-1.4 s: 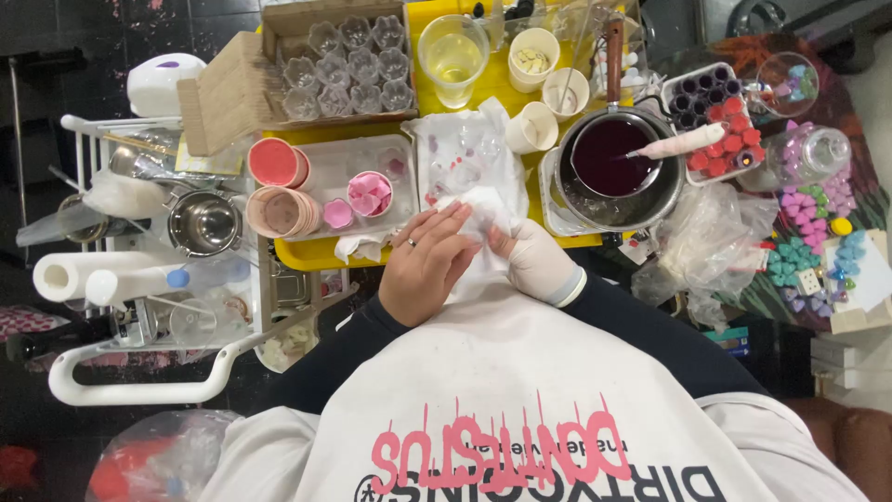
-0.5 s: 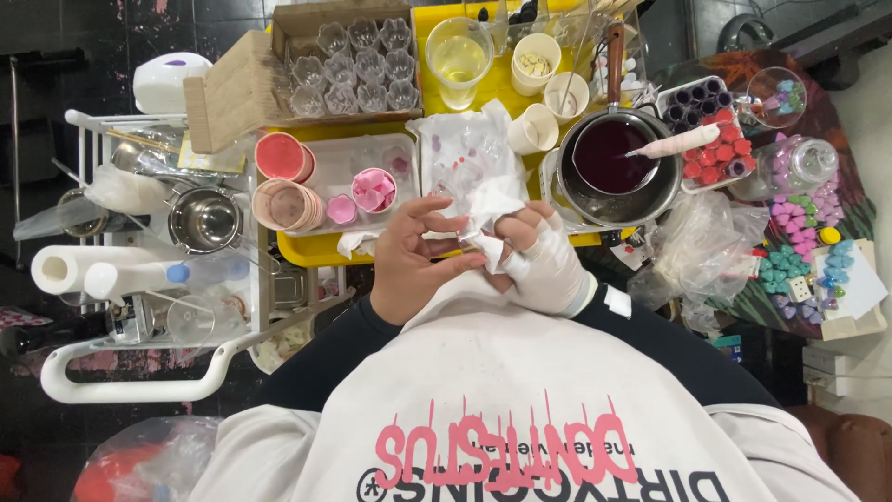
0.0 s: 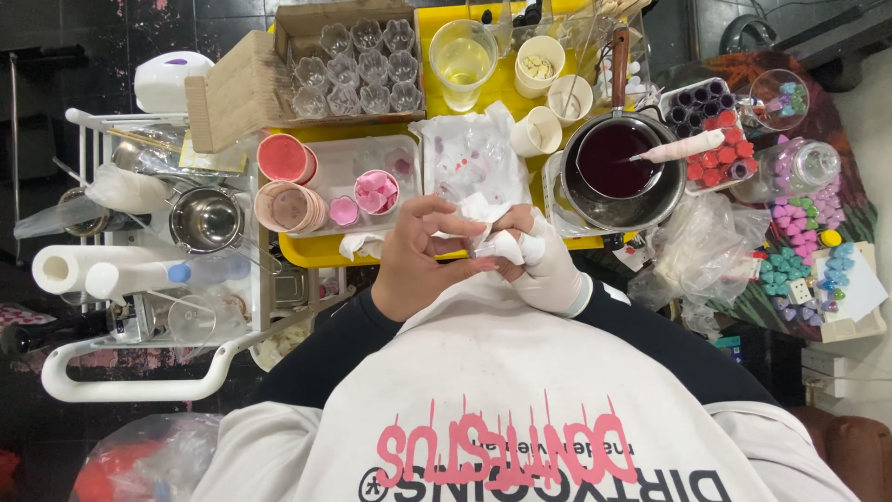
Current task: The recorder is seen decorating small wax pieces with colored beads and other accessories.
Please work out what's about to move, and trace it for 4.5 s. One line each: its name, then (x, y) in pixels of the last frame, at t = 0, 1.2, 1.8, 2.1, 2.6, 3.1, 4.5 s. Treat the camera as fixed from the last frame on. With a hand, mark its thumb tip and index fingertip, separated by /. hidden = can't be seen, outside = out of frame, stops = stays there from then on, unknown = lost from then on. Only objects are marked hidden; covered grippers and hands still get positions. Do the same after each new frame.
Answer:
white tissue: (492, 234) (502, 232) (492, 226) (506, 229) (556, 252) (565, 253) (556, 254)
left hand: (485, 265)/(451, 209) (486, 248)/(457, 199) (478, 255)/(464, 208) (477, 254)/(477, 216) (462, 154)/(451, 147) (458, 145)/(448, 148) (477, 150)/(476, 151)
right hand: (489, 259)/(490, 245) (490, 248)/(496, 233) (504, 261)/(497, 247) (491, 263)/(499, 238) (542, 261)/(542, 245) (554, 262)/(555, 245) (547, 266)/(548, 246)

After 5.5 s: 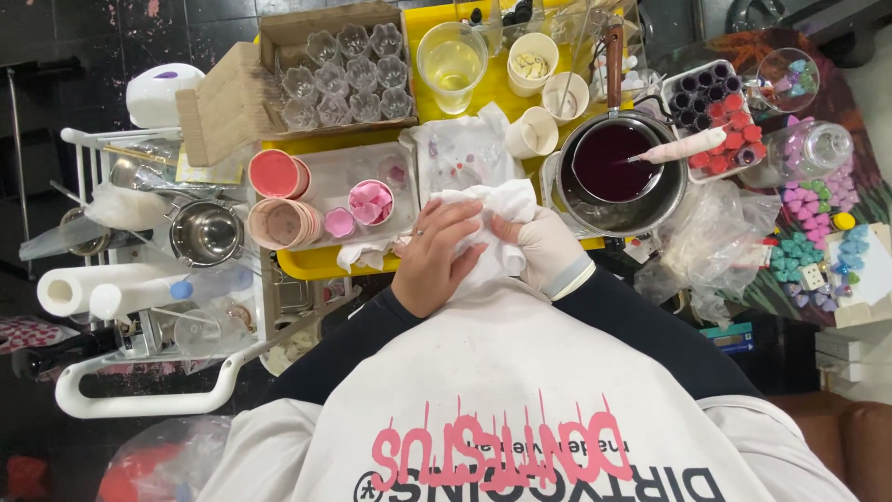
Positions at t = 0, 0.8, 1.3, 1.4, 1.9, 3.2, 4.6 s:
white tissue: (495, 220) (493, 215) (507, 234) (507, 234) (504, 242) (569, 259) (476, 224)
left hand: (483, 247)/(473, 224) (475, 246)/(445, 177) (482, 254)/(450, 195) (478, 255)/(447, 196) (480, 259)/(449, 194) (477, 142)/(470, 145) (456, 254)/(455, 226)
right hand: (496, 216)/(484, 200) (484, 242)/(477, 231) (495, 244)/(496, 211) (497, 239)/(497, 207) (485, 261)/(507, 228) (552, 288)/(557, 277) (475, 240)/(462, 211)

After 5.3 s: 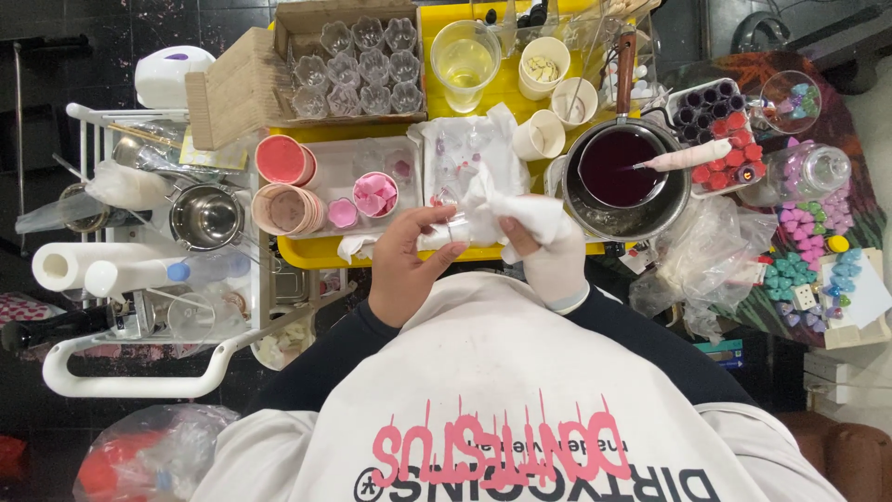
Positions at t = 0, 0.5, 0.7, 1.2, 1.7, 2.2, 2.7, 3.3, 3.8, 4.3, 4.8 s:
white tissue: (513, 213) (497, 248) (505, 249) (496, 244) (488, 252) (513, 240) (531, 256) (560, 255) (571, 266) (531, 231) (440, 277)
small clear plastic mold: (449, 230) (475, 249) (481, 257) (470, 248) (465, 247) (488, 253) (505, 255) (466, 202) hidden hidden hidden
left hand: (461, 246)/(449, 211) (473, 266)/(472, 235) (478, 275)/(475, 244) (471, 263)/(469, 241) (463, 258)/(460, 242) (496, 267)/(493, 238) (507, 267)/(500, 252) (479, 209)/(471, 198) (505, 178)/(498, 169) (484, 250)/(496, 231) (399, 288)/(410, 285)
right hand: (505, 221)/(507, 206) (486, 257)/(481, 247) (495, 261)/(493, 243) (489, 269)/(481, 232) (496, 259)/(490, 244) (493, 270)/(489, 247) (516, 274)/(519, 246) (546, 268)/(542, 246) (564, 281)/(557, 262) (539, 240)/(529, 213) (481, 266)/(473, 276)

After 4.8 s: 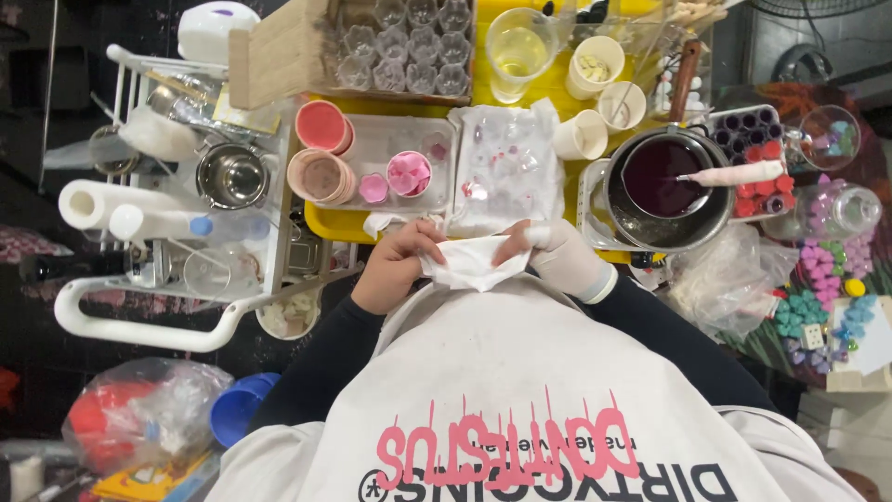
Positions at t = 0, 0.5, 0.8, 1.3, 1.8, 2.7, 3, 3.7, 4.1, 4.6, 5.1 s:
white tissue: (474, 261) (345, 253) (328, 226) (350, 220) (385, 223) stops
paper cup of yellow pieces: (595, 66) (595, 66) (595, 66) (595, 66) (595, 66) (595, 66) (595, 66) (625, 69) (610, 65) (619, 63) (501, 207)
left hand: (423, 268)/(435, 267) (331, 252)/(323, 239) (338, 218)/(306, 209) (354, 238)/(350, 229) (360, 247)/(358, 235) (407, 270)/(413, 266) (420, 259)/(427, 254) (607, 95)/(614, 85) (598, 94)/(598, 95) (587, 104)/(586, 103) (471, 244)/(484, 232)
right hand: (511, 256)/(502, 265) (476, 251)/(447, 231) (496, 258)/(482, 244) (514, 259)/(503, 246) (511, 253)/(507, 245) (462, 218)/(469, 214) (471, 219)/(469, 204) (563, 266)/(557, 245) (563, 267)/(552, 251) (551, 255)/(543, 242) (520, 219)/(527, 173)

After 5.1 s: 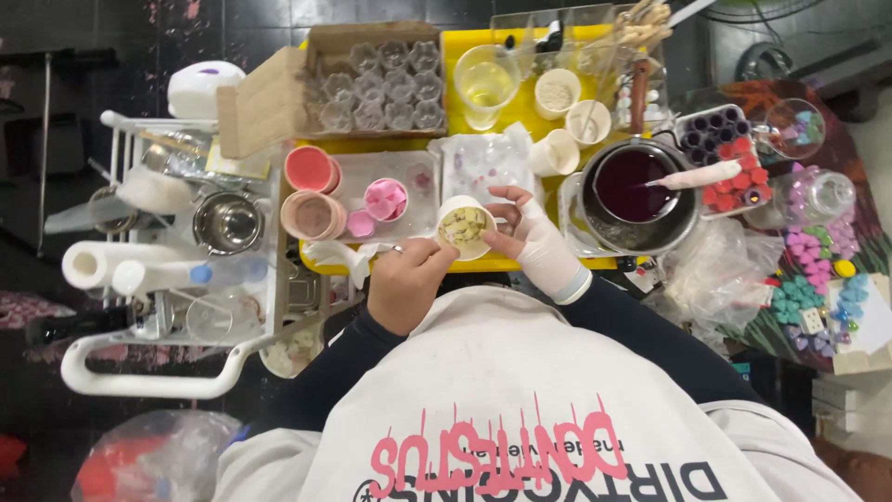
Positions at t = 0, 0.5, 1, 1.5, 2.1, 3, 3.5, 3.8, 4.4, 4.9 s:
paper cup of yellow pieces: (464, 227) (443, 253) (449, 255) (446, 253) (442, 246) (406, 223) (397, 221) stops
small yellow adhesive dot: hidden hidden hidden hidden hidden (500, 234) (468, 245) (465, 235) (468, 238) (454, 259)
left hand: (442, 265)/(451, 252) (455, 272)/(436, 226) (467, 267)/(451, 228) (465, 271)/(442, 226) (457, 269)/(433, 214) (427, 246)/(392, 198) (458, 254)/(456, 248) (462, 248)/(460, 239) (462, 250)/(459, 246) (422, 214)/(471, 215)
right hand: (486, 236)/(490, 191) (468, 257)/(485, 218) (465, 260)/(464, 247) (460, 260)/(458, 248) (453, 245)/(457, 236) (507, 230)/(505, 233) (480, 239)/(479, 243) (473, 238)/(481, 225) (499, 235)/(495, 231) (487, 260)/(482, 252)

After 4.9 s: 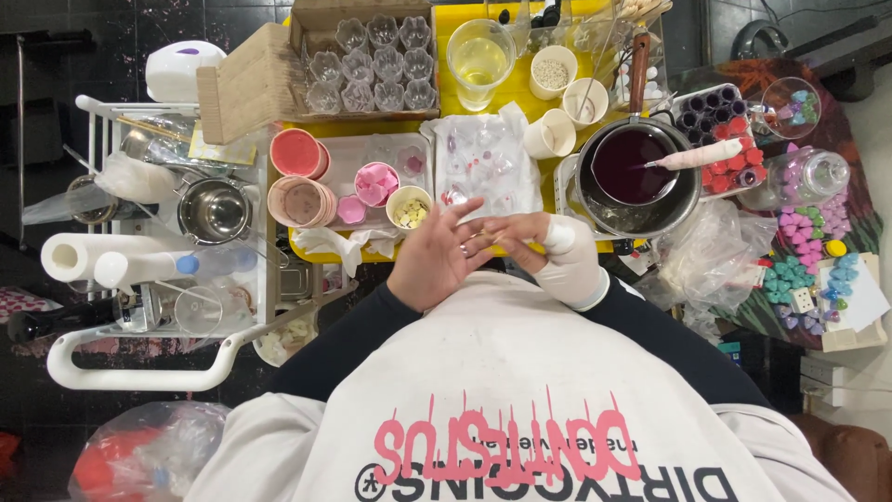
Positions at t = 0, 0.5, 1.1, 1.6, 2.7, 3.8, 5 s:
small clear plastic mold: hidden (458, 196) (465, 199) (462, 199) (478, 265) (487, 262) (497, 258)
small yellow adhesive dot: (466, 247) (445, 255) hidden hidden hidden hidden hidden
left hand: (433, 201)/(483, 202) (431, 198)/(480, 206) (393, 243)/(414, 242) (402, 241)/(422, 238) (440, 252)/(497, 257) (465, 250)/(497, 263) (472, 249)/(498, 257)
right hand: (505, 247)/(499, 239) (476, 261)/(473, 259) (458, 195)/(461, 199) (459, 209)/(462, 208) (502, 270)/(503, 259) (494, 266)/(505, 264) (495, 267)/(493, 244)

